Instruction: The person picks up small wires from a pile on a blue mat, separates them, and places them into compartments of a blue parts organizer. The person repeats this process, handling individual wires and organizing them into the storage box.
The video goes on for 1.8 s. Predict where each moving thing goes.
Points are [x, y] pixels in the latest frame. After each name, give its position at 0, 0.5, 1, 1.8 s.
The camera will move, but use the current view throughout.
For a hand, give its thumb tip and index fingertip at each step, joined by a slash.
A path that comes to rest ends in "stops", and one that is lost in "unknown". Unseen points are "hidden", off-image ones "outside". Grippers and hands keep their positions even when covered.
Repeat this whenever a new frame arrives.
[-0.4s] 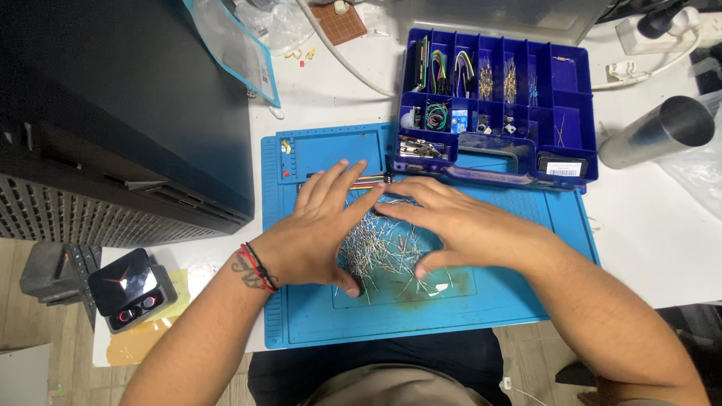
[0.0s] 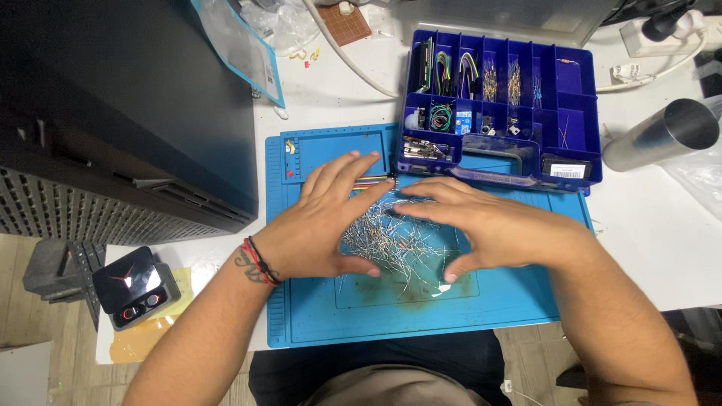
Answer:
left hand: [377, 277]/[391, 184] [359, 273]/[386, 186] [377, 261]/[373, 259] [359, 221]/[372, 227]
right hand: [449, 282]/[398, 211] [405, 259]/[382, 224] [401, 258]/[407, 253] [396, 241]/[409, 242]

